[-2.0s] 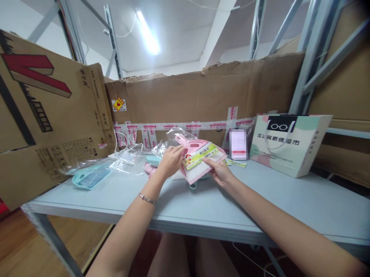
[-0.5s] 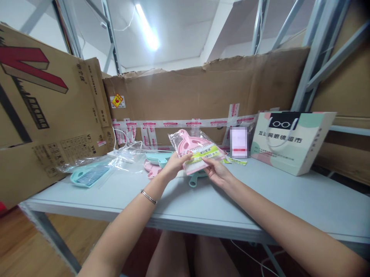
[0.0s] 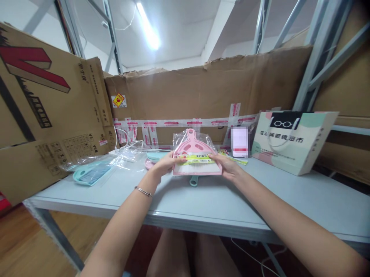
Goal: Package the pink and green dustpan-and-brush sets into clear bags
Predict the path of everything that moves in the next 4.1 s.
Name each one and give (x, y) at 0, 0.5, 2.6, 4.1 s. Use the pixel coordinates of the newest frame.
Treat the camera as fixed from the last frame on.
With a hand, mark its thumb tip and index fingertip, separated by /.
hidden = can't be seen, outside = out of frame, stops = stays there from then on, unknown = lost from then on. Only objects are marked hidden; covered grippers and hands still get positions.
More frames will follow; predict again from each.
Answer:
bagged pink dustpan-and-brush set: (195, 156) (196, 160) (192, 156) (188, 160)
right hand: (206, 157)/(205, 154) (205, 165)/(202, 160) (203, 160)/(211, 149) (201, 172)/(200, 166)

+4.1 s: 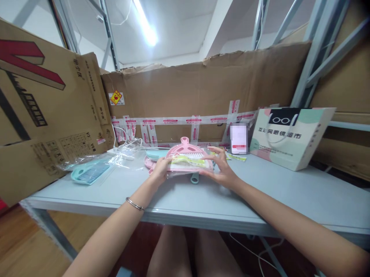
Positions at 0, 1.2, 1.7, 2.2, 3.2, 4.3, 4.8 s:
bagged pink dustpan-and-brush set: (188, 158) (194, 151) (230, 161) (270, 172) (277, 174) stops
green dustpan: (157, 152) (157, 152) (157, 152) (157, 152) (167, 154) (189, 174) (186, 177)
green hand brush: (195, 176) (195, 176) (195, 176) (195, 176) (195, 176) hidden (229, 133)
right hand: (201, 170)/(200, 164) (207, 163)/(208, 154) (246, 163)/(243, 159) (294, 171)/(293, 171) (239, 137)/(239, 133) (203, 170)/(198, 169) (241, 130)/(237, 126)

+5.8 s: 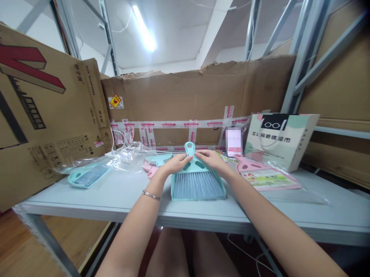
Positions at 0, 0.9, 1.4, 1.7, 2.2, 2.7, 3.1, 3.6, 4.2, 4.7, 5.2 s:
green dustpan: (197, 178) (196, 180) (194, 178) (194, 178) (194, 178) (194, 173) (193, 174) (194, 166) (188, 149) (191, 148) (191, 145)
green hand brush: (195, 173) (196, 174) (193, 172) (193, 172) (193, 171) (193, 169) (191, 170) (193, 162) (186, 144) (189, 143) (188, 140)
yellow-green label card: (222, 155) (222, 155) (222, 155) (214, 158) (214, 158) (203, 152) (202, 157) (215, 145) (196, 153) (199, 153) (198, 149)
left hand: (193, 156)/(192, 163) (195, 164)/(193, 160) (193, 163)/(191, 159) (193, 162)/(191, 158) (193, 162)/(189, 157) (189, 163)/(186, 157) (187, 164)/(184, 157) (187, 160)/(187, 160) (179, 143)/(183, 144) (189, 156)/(187, 146) (189, 154)/(186, 141)
right hand: (193, 154)/(191, 156) (202, 152)/(200, 153) (216, 163)/(220, 162) (213, 163)/(224, 156) (215, 166)/(216, 161) (206, 150)/(206, 149) (196, 163)/(196, 157) (216, 139)/(210, 139) (195, 150)/(199, 152) (196, 149)/(202, 152) (195, 151)/(197, 149)

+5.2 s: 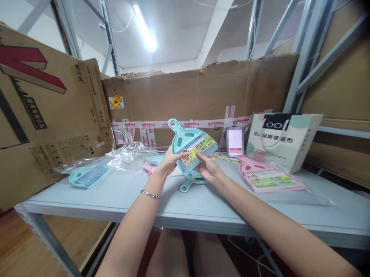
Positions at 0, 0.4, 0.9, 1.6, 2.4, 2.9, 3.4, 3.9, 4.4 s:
green dustpan: (191, 145) (194, 148) (194, 150) (183, 164) (190, 154) (193, 151) (193, 156) (190, 161) (190, 160)
green hand brush: (188, 141) (192, 143) (191, 146) (180, 161) (187, 148) (190, 145) (189, 151) (187, 156) (188, 156)
yellow-green label card: (198, 151) (201, 150) (201, 152) (188, 161) (199, 153) (200, 153) (194, 159) (190, 164) (187, 157)
clear plastic bag: (127, 158) (127, 158) (123, 160) (166, 144) (181, 146) (187, 146) (188, 150) (189, 159) (190, 158)
left hand: (190, 154)/(186, 142) (153, 145)/(152, 144) (141, 160)/(139, 163) (160, 146)/(163, 148) (188, 157)/(189, 162) (191, 156)/(185, 154) (188, 163)/(183, 156) (181, 160)/(179, 161) (183, 163)/(180, 160)
right hand: (196, 151)/(198, 149) (199, 154)/(201, 150) (199, 154)/(200, 149) (190, 163)/(190, 160) (196, 158)/(197, 155) (198, 155)/(200, 151) unknown

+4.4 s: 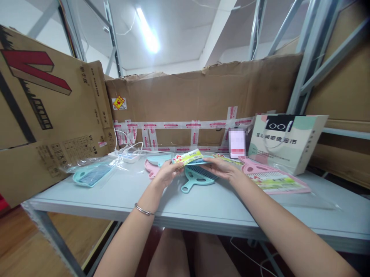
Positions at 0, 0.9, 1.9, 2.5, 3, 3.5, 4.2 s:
green dustpan: (191, 160) (191, 158) (190, 161) (190, 152) (187, 145) (190, 137) (191, 149)
green hand brush: (189, 156) (190, 154) (189, 157) (189, 148) (186, 142) (189, 132) (190, 144)
yellow-green label card: (188, 158) (192, 165) (190, 163) (193, 155) (189, 151) (192, 148) (194, 161)
clear plastic bag: (190, 158) (191, 158) (190, 161) (191, 153) (189, 146) (191, 140) (191, 151)
left hand: (184, 163)/(181, 161) (183, 162)/(177, 161) (180, 160)/(177, 165) (184, 161)/(183, 154) (175, 152)/(178, 154) (175, 152)/(169, 151) (181, 157)/(176, 150)
right hand: (202, 160)/(200, 157) (200, 162)/(203, 158) (202, 163)/(203, 161) (205, 158)/(207, 156) (200, 158)/(200, 153) (205, 151)/(207, 141) (205, 149)/(203, 148)

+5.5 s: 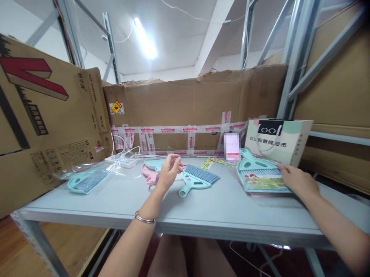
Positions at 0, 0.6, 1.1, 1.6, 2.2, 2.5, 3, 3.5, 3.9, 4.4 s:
green dustpan: (155, 165) (155, 165) (166, 158) (192, 175) (188, 168) (179, 154) (176, 153) (194, 168) (198, 169) (196, 179)
green hand brush: (197, 179) (197, 179) (197, 179) (197, 179) (197, 179) (193, 179) (200, 169) (197, 166) (198, 167) (195, 178)
left hand: (181, 158)/(179, 158) (160, 157)/(160, 158) (164, 163)/(162, 165) (180, 160)/(182, 166) (183, 159)/(185, 157) (167, 146)/(167, 144) (167, 142)/(169, 142) (190, 156)/(193, 152) (192, 159)/(193, 157) (192, 160)/(193, 166)
right hand: (275, 168)/(275, 170) (280, 160)/(285, 161) (210, 145)/(210, 146) (205, 152)/(202, 153) unknown

